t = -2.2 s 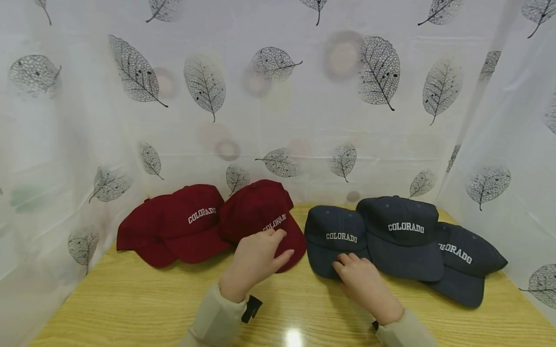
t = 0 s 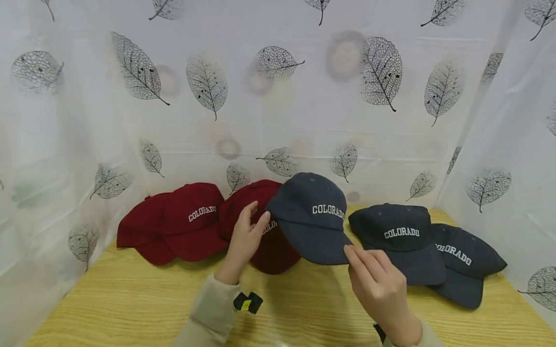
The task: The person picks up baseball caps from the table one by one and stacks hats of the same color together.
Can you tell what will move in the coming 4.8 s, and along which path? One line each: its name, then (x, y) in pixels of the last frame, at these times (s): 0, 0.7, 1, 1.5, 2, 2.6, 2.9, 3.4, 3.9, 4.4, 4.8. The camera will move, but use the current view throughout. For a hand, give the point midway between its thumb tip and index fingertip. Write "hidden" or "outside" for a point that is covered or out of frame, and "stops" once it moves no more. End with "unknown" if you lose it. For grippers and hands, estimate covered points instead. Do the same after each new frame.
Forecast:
navy Colorado baseball cap: (313, 216) (307, 221) (298, 222) (299, 230) (315, 258) (320, 272) (321, 270) (340, 288) (330, 292) (332, 289) (319, 297)
left hand: (263, 208) (273, 212) (266, 209) (254, 206) (274, 222) (285, 230) (283, 228) (305, 244) (308, 246) (300, 238) (307, 243)
right hand: (349, 253) (336, 260) (327, 263) (340, 246) (377, 221) (369, 245) (382, 244) (375, 241) (358, 249) (364, 248) (347, 255)

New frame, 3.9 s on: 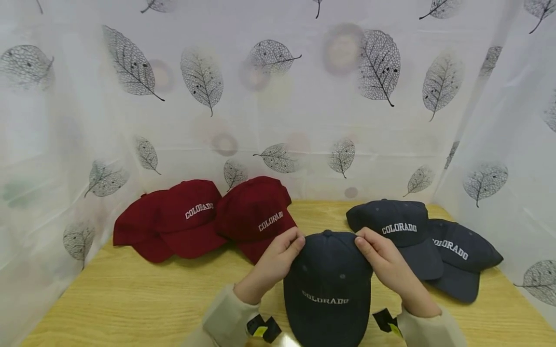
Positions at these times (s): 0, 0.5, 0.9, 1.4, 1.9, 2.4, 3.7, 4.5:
navy Colorado baseball cap: (328, 289) (330, 286) (317, 294) (324, 290) (320, 293) (321, 295) (342, 279) (342, 279)
navy Colorado baseball cap: (397, 234) (397, 234) (397, 234) (397, 234) (397, 234) (397, 234) (403, 235) (414, 202)
left hand: (305, 244) (298, 235) (304, 241) (305, 253) (299, 251) (292, 263) (316, 252) (315, 239)
right hand: (356, 246) (362, 245) (345, 252) (353, 240) (350, 244) (370, 257) (405, 265) (443, 231)

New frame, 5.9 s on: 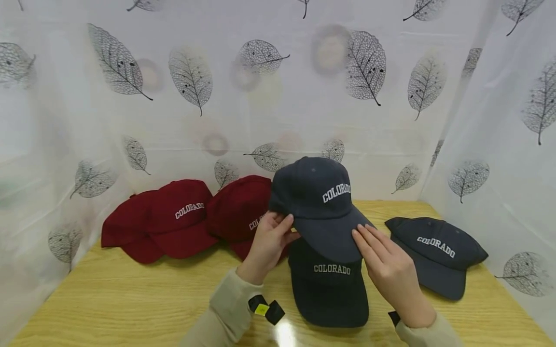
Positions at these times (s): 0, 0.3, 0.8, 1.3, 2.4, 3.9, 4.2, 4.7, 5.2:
navy Colorado baseball cap: (320, 204) (316, 201) (344, 251) (344, 257) (331, 279) (333, 282) (333, 282) (333, 283) (339, 285)
left hand: (293, 210) (289, 209) (307, 226) (309, 232) (291, 255) (291, 248) (298, 237) (302, 237) (303, 241)
right hand: (359, 240) (356, 245) (401, 215) (392, 226) (368, 244) (366, 246) (364, 240) (363, 240) (366, 244)

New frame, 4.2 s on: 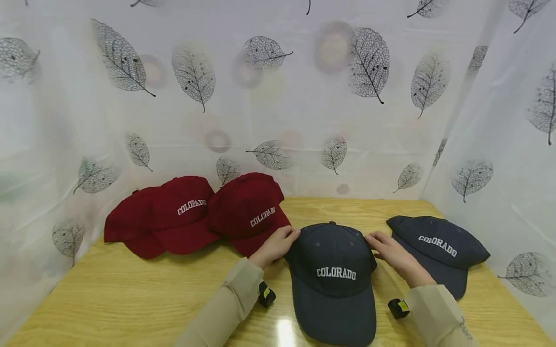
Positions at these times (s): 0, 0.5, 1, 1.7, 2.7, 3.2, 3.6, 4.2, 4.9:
navy Colorado baseball cap: (334, 280) (334, 280) (339, 283) (338, 281) (338, 283) (344, 274) (344, 253) (342, 244) (340, 243)
left hand: (300, 234) (303, 234) (304, 239) (301, 247) (299, 279) (308, 274) (315, 258) (311, 248) (311, 247)
right hand: (365, 238) (364, 238) (367, 242) (367, 238) (379, 297) (375, 285) (373, 266) (371, 258) (371, 258)

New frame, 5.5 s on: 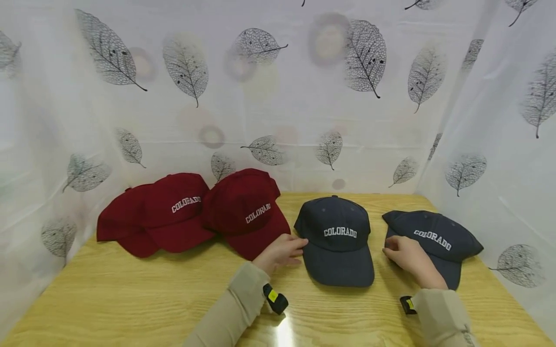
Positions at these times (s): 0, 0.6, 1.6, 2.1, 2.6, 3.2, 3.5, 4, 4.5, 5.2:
navy Colorado baseball cap: (432, 246) (432, 246) (431, 237) (419, 217) (409, 193) (396, 178) (384, 188) (368, 186) (352, 196) (340, 214)
right hand: (385, 247) (402, 262) (419, 243) (430, 227) (431, 215) (420, 215) (420, 218) (401, 221) (386, 222) (351, 240)

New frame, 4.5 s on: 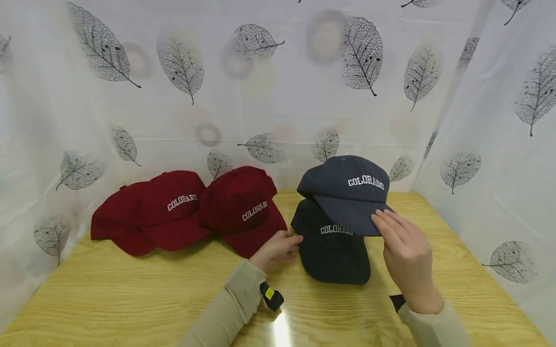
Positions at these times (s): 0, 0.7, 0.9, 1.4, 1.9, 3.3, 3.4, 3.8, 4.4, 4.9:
navy Colorado baseball cap: (349, 194) (337, 212) (337, 217) (334, 228) (334, 234) (338, 252) (339, 251) stops
left hand: (300, 237) (302, 238) (300, 238) (299, 238) (297, 237) (298, 241) (297, 233) (307, 210) (313, 206) (306, 202)
right hand: (383, 220) (348, 238) (343, 248) (338, 263) (337, 272) (369, 254) (378, 243) (376, 217) (365, 208) (367, 211)

